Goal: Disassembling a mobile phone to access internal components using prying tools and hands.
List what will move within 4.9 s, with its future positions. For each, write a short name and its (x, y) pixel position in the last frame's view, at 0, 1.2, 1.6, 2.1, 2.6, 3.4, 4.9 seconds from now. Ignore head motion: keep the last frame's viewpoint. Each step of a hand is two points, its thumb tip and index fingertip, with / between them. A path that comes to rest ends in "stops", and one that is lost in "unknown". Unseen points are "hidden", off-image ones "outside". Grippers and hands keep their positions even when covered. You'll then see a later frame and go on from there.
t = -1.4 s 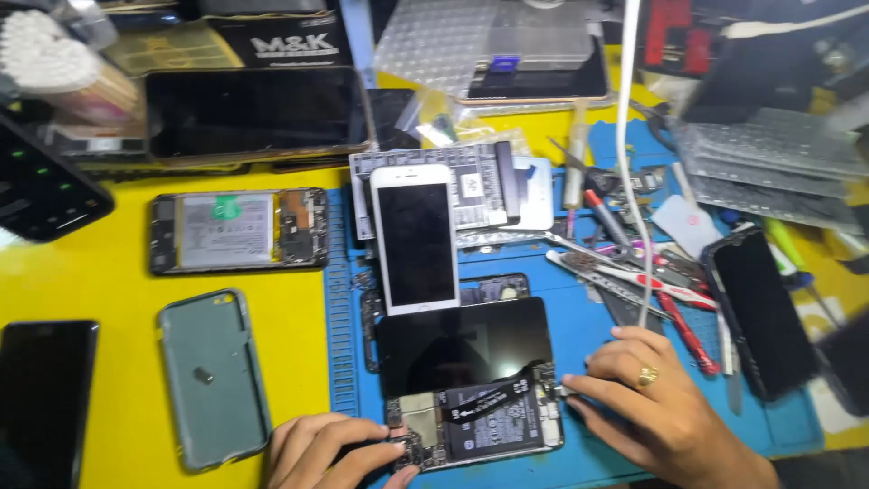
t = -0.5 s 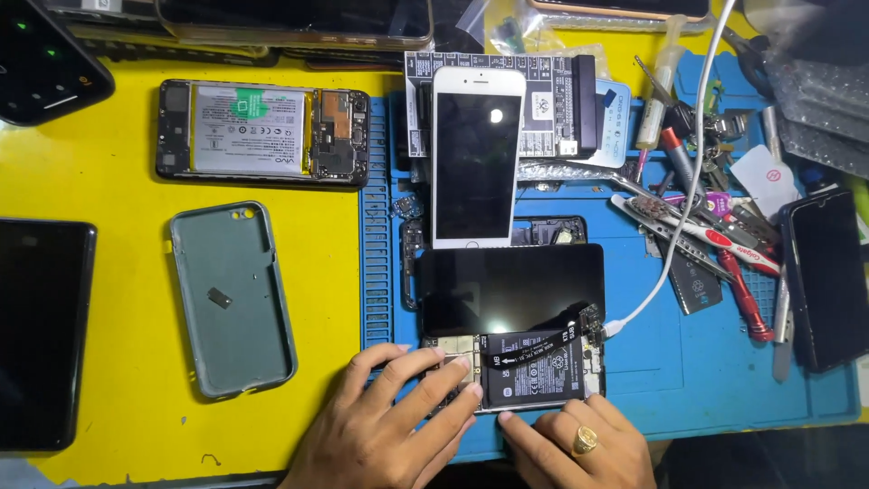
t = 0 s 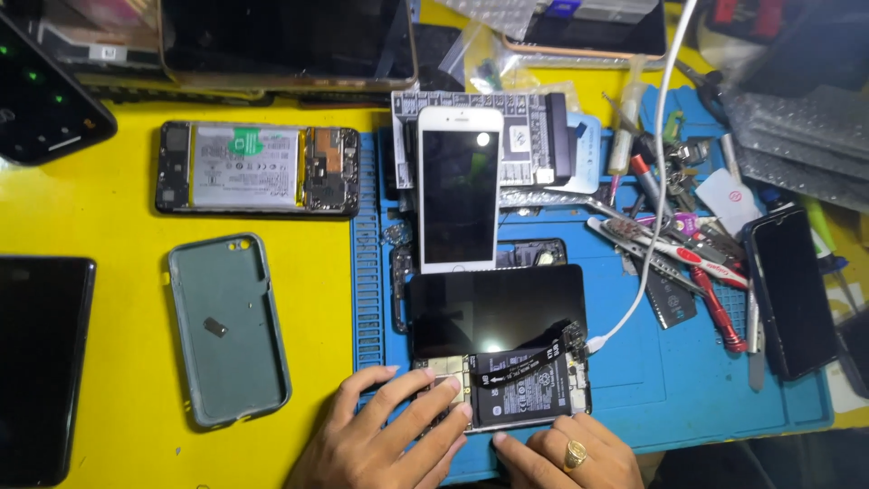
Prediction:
detached black phone screen: (497, 308) (497, 308) (497, 308) (497, 308) (497, 308) (502, 308) (520, 297)
white charging cable: (661, 183) (688, 135) (705, 133) (733, 122) (714, 128) (666, 131) (666, 131)
left hand: (463, 434)/(463, 415) (470, 407)/(465, 375) (468, 404)/(467, 376) (471, 429)/(463, 380) (477, 435)/(462, 385) (419, 331)/(418, 288) (500, 364)/(455, 397)
right hand: (515, 446)/(498, 429) (594, 378)/(592, 353) (600, 377)/(605, 359) (598, 388)/(604, 376) (618, 394)/(623, 367) (577, 302)/(571, 262) (582, 420)/(586, 405)

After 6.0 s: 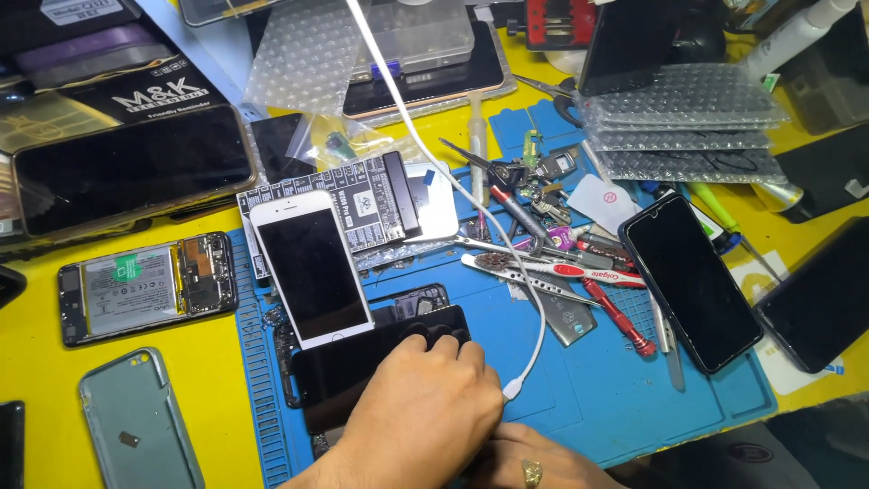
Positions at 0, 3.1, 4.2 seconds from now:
left hand: (474, 391)/(466, 404) (508, 453)/(516, 450) (474, 393)/(465, 409)
right hand: outside (457, 419)/(437, 400) (539, 404)/(534, 383)

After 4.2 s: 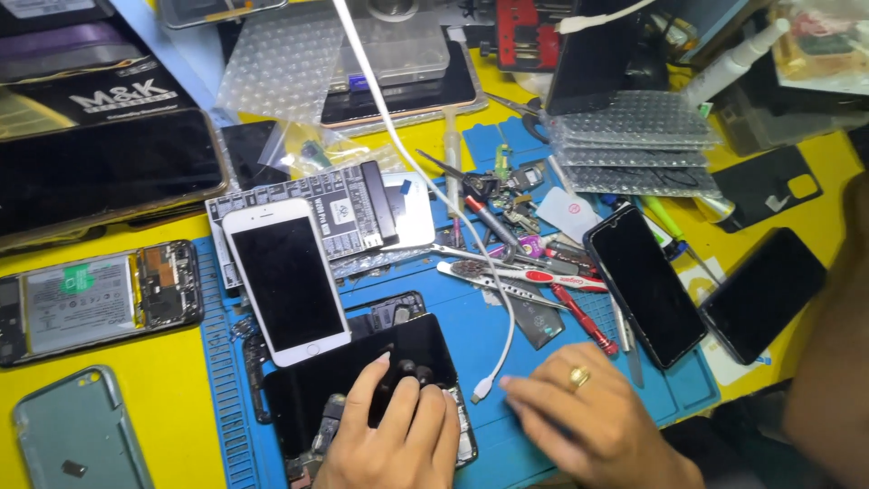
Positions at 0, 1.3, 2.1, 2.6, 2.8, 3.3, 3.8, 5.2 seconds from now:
opened phone body with black battery: (380, 448) (413, 433) (407, 422) (409, 418) (406, 421) (406, 423) (404, 426) outside
metal prying tweezers: (621, 326) (621, 339) (537, 420) (533, 418) (532, 419) (538, 426) (540, 428) (475, 319)
left hand: (449, 394)/(440, 411) (460, 372)/(449, 399) (449, 392)/(451, 387) (451, 385)/(451, 386) (452, 387)/(449, 390) (466, 387)/(450, 396) (456, 369)/(445, 397) (274, 447)/(225, 407)
right hand: (510, 403)/(505, 382) (614, 352)/(609, 321) (491, 417)/(501, 405) (487, 414)/(498, 403) (486, 418)/(496, 405) (486, 423)/(494, 407) (486, 421)/(498, 412) (446, 343)/(466, 349)

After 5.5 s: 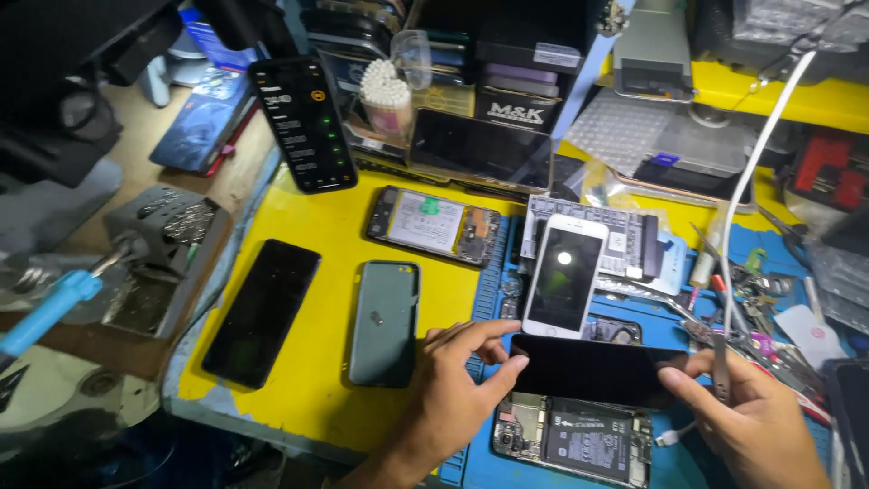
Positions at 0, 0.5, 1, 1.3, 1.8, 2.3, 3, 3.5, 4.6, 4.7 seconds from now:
detached black phone screen: (597, 372) (599, 364) (573, 433) (570, 434) (574, 441) (572, 451) (600, 445) (595, 439) (596, 347) (598, 342)
opened phone body with black battery: (573, 437) (573, 437) (573, 437) (573, 437) (573, 437) (573, 437) (606, 393) (609, 439) (625, 354) (626, 351)
white iPhone: (563, 277) (563, 277) (563, 277) (574, 263) (584, 260) (399, 326) (431, 318) stops
metal prying tweezers: (721, 367) (744, 356) (710, 439) (702, 442) (695, 435) (675, 446) (748, 441) (744, 428) (727, 388) (713, 373)
left hand: (523, 362)/(520, 327) (482, 366)/(481, 325) (570, 420)/(574, 361) (618, 300)/(568, 203) (607, 289)/(568, 180) (432, 333)/(371, 239) outside/(584, 394) (574, 476)/(612, 398) (577, 385)/(626, 297) (578, 382)/(621, 295)
right hand: (666, 374)/(682, 386) (689, 361)/(700, 372) (661, 436)/(670, 443) (650, 439)/(664, 447) (647, 440)/(653, 440) (639, 452)/(656, 429) (712, 438)/(721, 426) (718, 427)/(733, 425) (726, 407)/(735, 380) (710, 391)/(717, 367)

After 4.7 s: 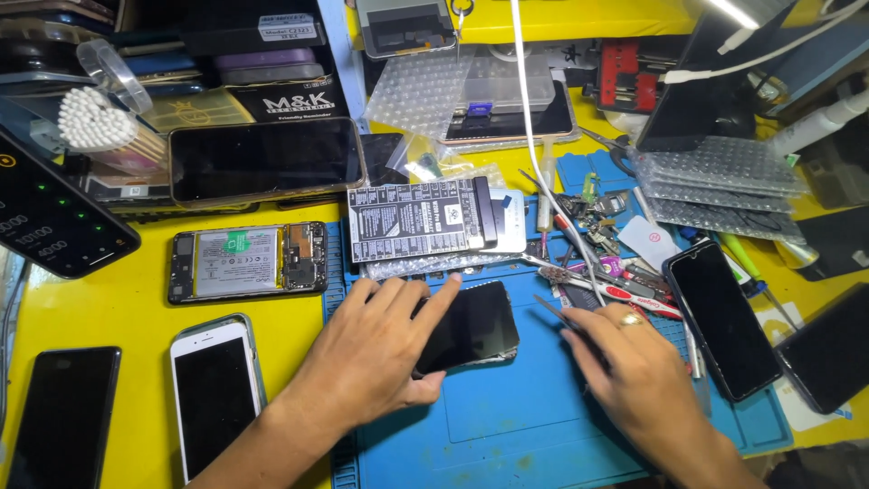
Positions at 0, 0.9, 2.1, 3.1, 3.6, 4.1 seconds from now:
detached black phone screen: (451, 330) (466, 335) (390, 262) (413, 200) (414, 197) (423, 195)
opened phone body with black battery: (451, 350) (461, 353) (408, 277) (419, 224) stops
metal prying tweezers: (563, 319) (698, 354) hidden hidden hidden hidden
left hand: (445, 379)/(453, 278) (446, 385)/(459, 282) (394, 316)/(386, 200) (424, 247)/(380, 159) (425, 241)/(388, 156) (427, 243)/(389, 152)
right hand: (566, 338)/(565, 313) (674, 345)/(682, 331) (602, 359)/(603, 354) (724, 335)/(733, 314) (722, 336)/(731, 319) (728, 336)/(738, 319)

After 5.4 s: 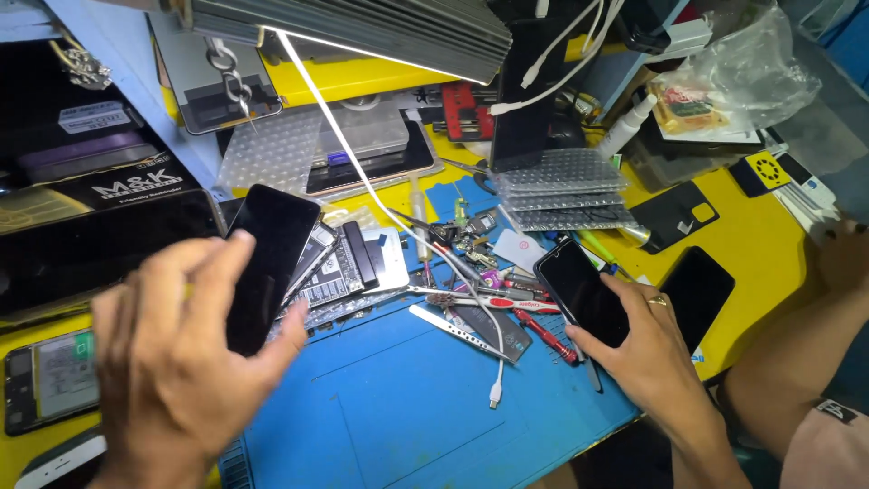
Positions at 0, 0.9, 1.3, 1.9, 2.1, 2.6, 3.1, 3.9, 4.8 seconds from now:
detached black phone screen: (261, 265) (176, 279) stops
opened phone body with black battery: (285, 278) (249, 304) hidden hidden hidden hidden hidden hidden hidden
black smartphone with blue edges: (587, 299) (341, 399) (215, 399) (129, 383) (45, 390) outside outside outside (176, 367)
gray gooseneck desk lamp: (373, 30) (373, 30) outside (269, 31) (206, 194) (69, 221) stops
left hand: (296, 307)/(245, 240) (364, 402)/(373, 357) (225, 366)/(265, 350) (135, 352)/(165, 320) (53, 349)/(125, 328) outside/(3, 225) outside outside/(44, 286) (224, 339)/(221, 321)
right hand: (571, 331)/(603, 274) (490, 134)/(514, 115) (452, 77)/outside (302, 163)/(294, 131) (326, 300)/(310, 254) (253, 300)/(234, 287) (281, 287)/(232, 269) (352, 311)/(300, 233) (329, 371)/(316, 365)

